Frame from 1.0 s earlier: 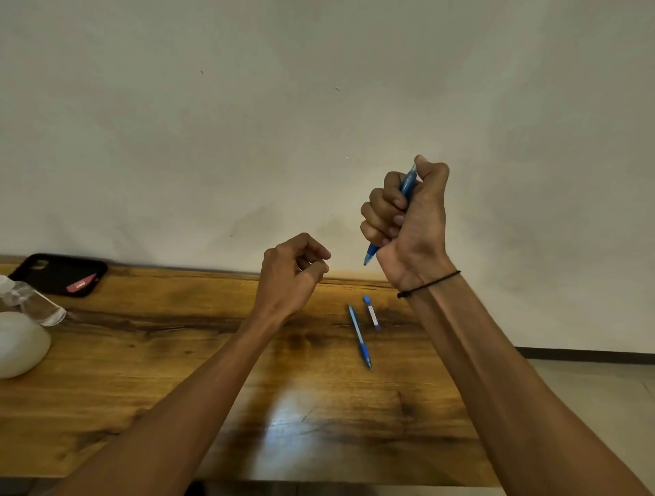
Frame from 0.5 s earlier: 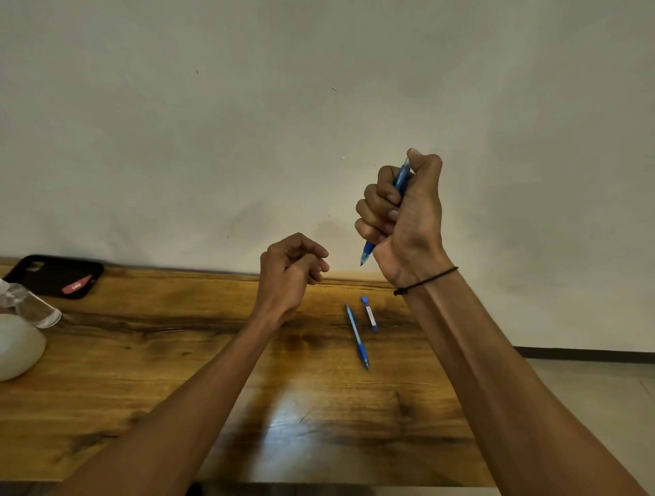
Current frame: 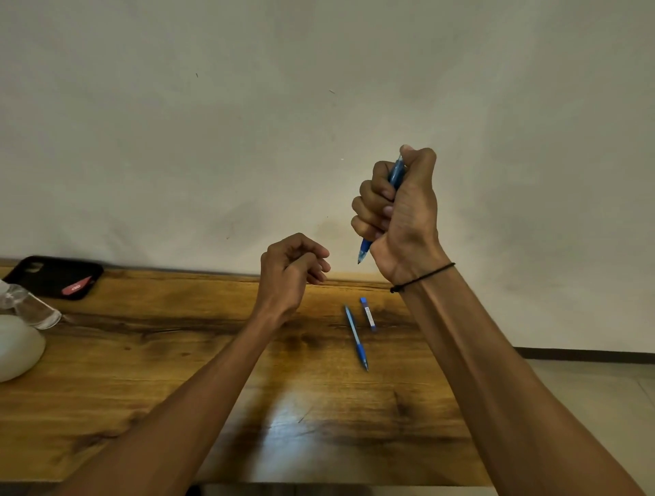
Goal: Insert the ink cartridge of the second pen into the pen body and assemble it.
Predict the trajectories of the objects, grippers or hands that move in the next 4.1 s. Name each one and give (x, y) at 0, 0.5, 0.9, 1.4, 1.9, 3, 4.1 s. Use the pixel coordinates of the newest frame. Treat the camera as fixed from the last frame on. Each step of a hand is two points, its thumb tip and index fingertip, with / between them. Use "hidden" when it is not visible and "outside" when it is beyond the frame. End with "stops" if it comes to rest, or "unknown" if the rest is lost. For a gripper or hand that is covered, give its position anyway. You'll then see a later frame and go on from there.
left hand: (308, 258)/(323, 254) (303, 250)/(323, 253) (298, 243)/(322, 252) (282, 249)/(302, 252) (284, 253)/(300, 254) stops

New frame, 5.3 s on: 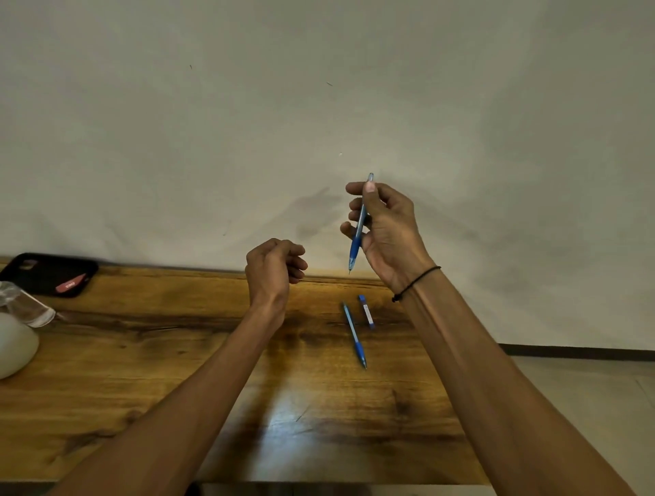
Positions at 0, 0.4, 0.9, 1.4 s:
blue click pen: (361, 222) (344, 274) (340, 322) (332, 331)
left hand: (286, 249)/(303, 252) (317, 263)/(330, 271) (309, 277)/(318, 285) (307, 277)/(315, 285)
right hand: (369, 187)/(348, 193) (338, 241)/(339, 248) (325, 293)/(336, 295) (316, 306)/(331, 302)

